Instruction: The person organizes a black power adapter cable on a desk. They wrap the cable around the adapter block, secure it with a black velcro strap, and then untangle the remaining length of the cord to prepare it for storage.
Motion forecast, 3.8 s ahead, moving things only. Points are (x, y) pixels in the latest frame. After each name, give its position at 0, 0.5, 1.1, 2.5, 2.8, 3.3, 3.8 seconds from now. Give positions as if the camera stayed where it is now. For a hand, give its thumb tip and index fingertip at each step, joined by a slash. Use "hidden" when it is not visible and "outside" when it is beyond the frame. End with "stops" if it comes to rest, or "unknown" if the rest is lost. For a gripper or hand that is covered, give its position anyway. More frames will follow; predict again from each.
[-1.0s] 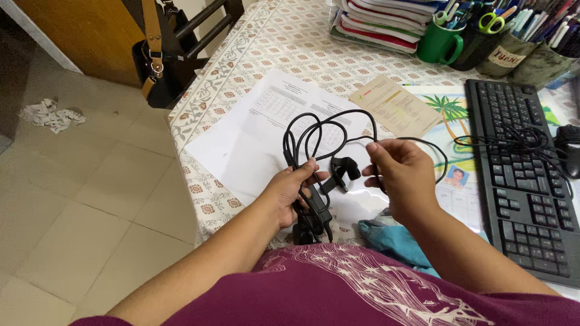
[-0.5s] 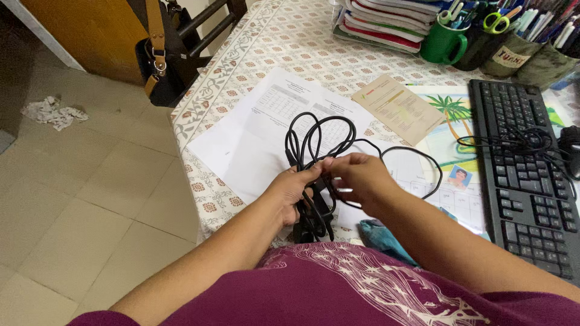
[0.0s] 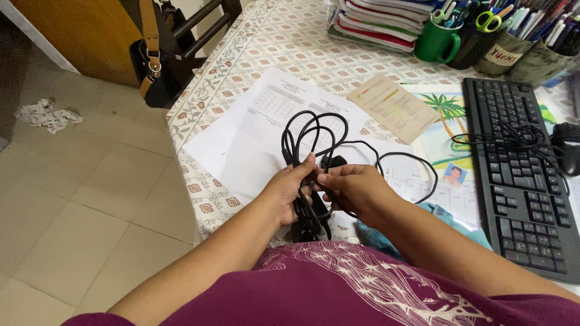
left hand: (314, 153)/(314, 171) (313, 153)/(314, 174) (316, 155)/(315, 173) (301, 152)/(300, 173) (303, 154)/(305, 172) (308, 156)/(315, 172) (317, 157)/(317, 178)
right hand: (323, 176)/(320, 179) (344, 141)/(332, 142) (328, 135)/(326, 139) (418, 138)/(398, 152) (410, 143)/(399, 148) (356, 125)/(354, 131) (321, 129)/(316, 136)

